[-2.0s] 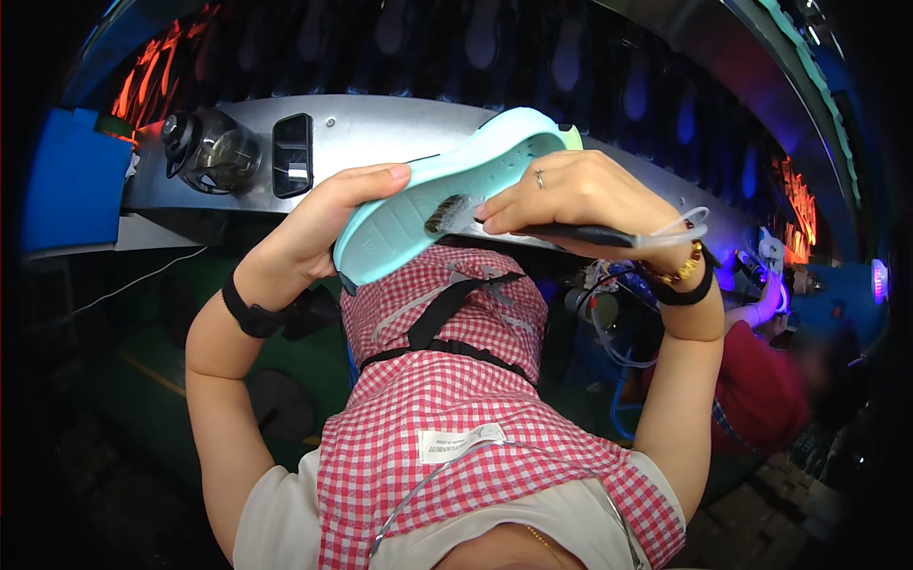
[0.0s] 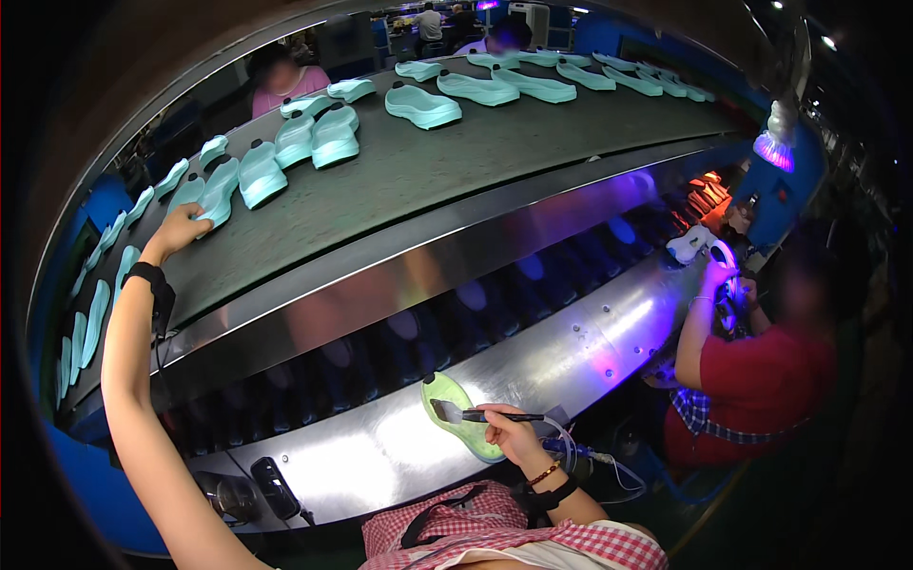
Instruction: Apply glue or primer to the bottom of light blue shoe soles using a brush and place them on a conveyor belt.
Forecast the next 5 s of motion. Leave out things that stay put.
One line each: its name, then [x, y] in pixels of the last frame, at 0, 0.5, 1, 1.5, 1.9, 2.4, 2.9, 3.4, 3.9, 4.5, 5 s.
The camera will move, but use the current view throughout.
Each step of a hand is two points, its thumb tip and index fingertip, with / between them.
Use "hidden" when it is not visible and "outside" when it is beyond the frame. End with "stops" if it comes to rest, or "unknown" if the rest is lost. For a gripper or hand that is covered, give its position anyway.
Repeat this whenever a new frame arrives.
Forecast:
black-handled glue brush with tube: [485, 415] [483, 421] [476, 416] [379, 445] [345, 488] [361, 489] [359, 475] [373, 509] [385, 530] [372, 517] [382, 534]
light blue shoe sole: [217, 192] [278, 176] [212, 352] [357, 485] [347, 484] [344, 479] [351, 488] [310, 490] [269, 494] [286, 454] [355, 488]
left hand: [211, 223]/[205, 219] [289, 183]/[284, 171] [198, 422]/[212, 395] [302, 484]/[353, 457] [302, 481]/[332, 455] [293, 475]/[329, 449] [295, 483]/[334, 458] [264, 497]/[303, 457] [229, 516]/[254, 464] [271, 492]/[302, 457] [313, 494]/[346, 481]
right hand: [490, 416]/[480, 410] [484, 425]/[474, 414] [481, 421]/[472, 406] [377, 449]/[369, 437] [345, 497]/[334, 485] [355, 506]/[342, 493] [359, 497]/[345, 486] [372, 516]/[353, 504] [390, 533]/[368, 523] [375, 521]/[361, 509] [394, 543]/[374, 538]

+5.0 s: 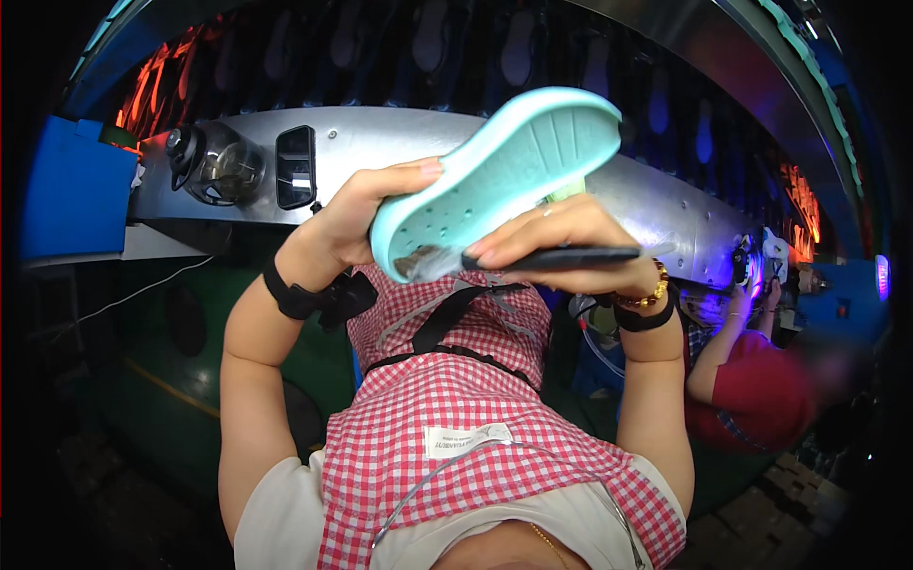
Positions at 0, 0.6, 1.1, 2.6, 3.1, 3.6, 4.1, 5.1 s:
black-handled glue brush with tube: [516, 259] [544, 253] [561, 276] [493, 237] [502, 226] [508, 264] [539, 258] [529, 172]
light blue shoe sole: [492, 182] [461, 204] [391, 169] [414, 132] [418, 120] [484, 175] [464, 221] [443, 164]
left hand: [429, 162]/[475, 170] [390, 176]/[436, 189] [308, 139]/[389, 137] [323, 159]/[417, 119] [325, 141]/[393, 113] [421, 146]/[470, 158] [438, 190]/[467, 198] [395, 162]/[440, 163]
right hand: [520, 280]/[504, 260] [550, 274]/[538, 257] [553, 287]/[546, 261] [496, 250]/[482, 226] [496, 246]/[480, 220] [509, 292]/[493, 273] [541, 274]/[516, 262] [518, 174]/[512, 158]

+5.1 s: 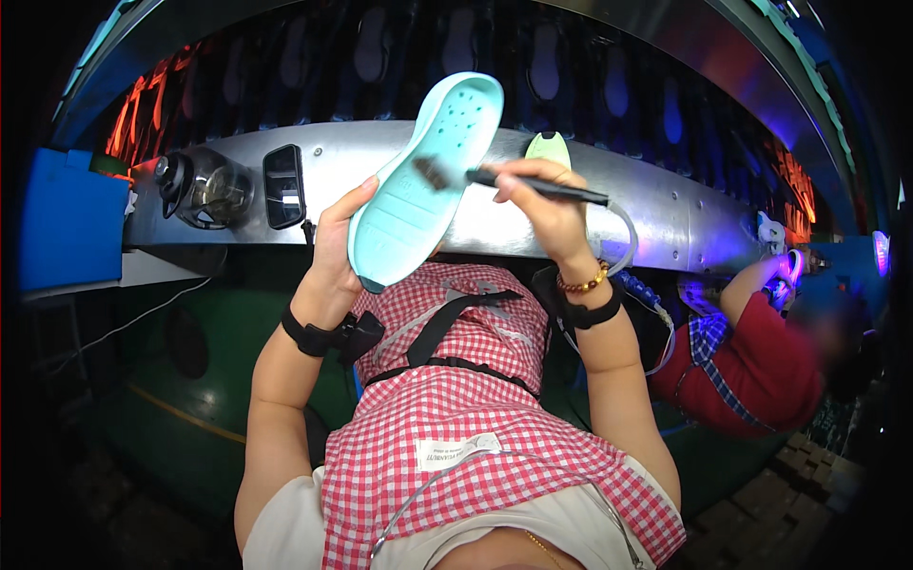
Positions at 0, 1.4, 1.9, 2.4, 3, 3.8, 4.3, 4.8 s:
black-handled glue brush with tube: [511, 181] [564, 203] [573, 175] [492, 161] [497, 236] [499, 273] [482, 224] [525, 275]
light blue shoe sole: hidden outside outside [427, 205] [395, 199] [341, 166] [376, 130] [466, 205]
left hand: [376, 181]/[422, 178] outside [197, 25]/[232, 7] [347, 173]/[442, 163] [327, 172]/[405, 152] [248, 182]/[332, 110] [295, 170]/[376, 124] [411, 192]/[450, 205]
right hand: [500, 184]/[492, 168] [568, 210]/[566, 191] [580, 179]/[575, 162] [486, 161]/[482, 143] [481, 246]/[469, 225] [492, 286]/[473, 263] [486, 243]/[469, 220] [517, 290]/[497, 278]

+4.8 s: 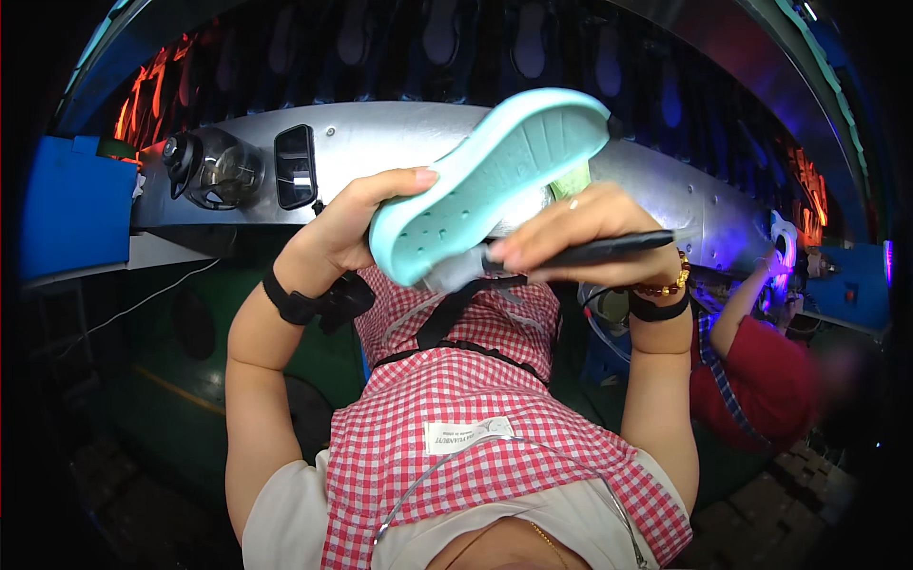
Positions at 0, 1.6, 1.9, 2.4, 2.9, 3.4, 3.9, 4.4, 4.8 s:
black-handled glue brush with tube: [545, 255] [502, 279] [529, 247] [497, 229] [517, 266] [544, 264] [521, 214] [536, 211] [595, 172]
light blue shoe sole: [485, 182] [382, 161] [355, 140] [405, 112] [431, 105] [482, 207] [490, 175] [441, 135] hidden
left hand: [429, 167]/[468, 183] [285, 153]/[374, 104] [243, 132]/[352, 77] [326, 145]/[410, 101] [347, 114]/[423, 96] [450, 167]/[481, 181] [427, 160]/[466, 166] [369, 142]/[409, 128] unknown
right hand: [536, 271]/[516, 257] [499, 277]/[482, 250] [528, 275]/[512, 250] [499, 229]/[485, 202] [507, 289]/[492, 268] [551, 276]/[521, 266] [515, 232]/[497, 210] [548, 220]/[529, 199] [609, 177]/[597, 159]

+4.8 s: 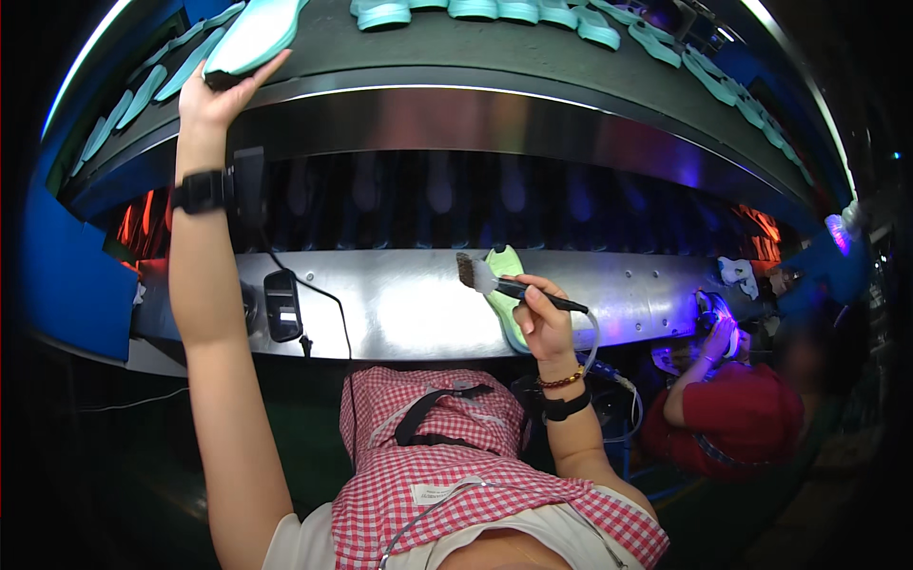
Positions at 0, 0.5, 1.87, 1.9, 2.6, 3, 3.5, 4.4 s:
black-handled glue brush with tube: [519, 289] [536, 286] [549, 297] [550, 297] [470, 295] [427, 331] [453, 343] [463, 337]
light blue shoe sole: [260, 31] outside outside outside hidden hidden hidden hidden
light blue shoe sole: hidden hidden [477, 42] [459, 47] [423, 321] [399, 315] [405, 319] [344, 283]
left hand: [212, 43]/[250, 31] [401, 33]/outside [427, 53]/[421, 44] [416, 46]/[412, 42] [360, 295]/[431, 285] [351, 292]/[400, 278] [351, 286]/[415, 272] [267, 286]/[342, 235]
right hand: [531, 290]/[519, 279] [544, 286]/[535, 276] [541, 303]/[542, 287] [543, 302]/[543, 288] [469, 299]/[465, 284] [421, 339]/[411, 321] [442, 355]/[431, 337] [465, 349]/[454, 332]

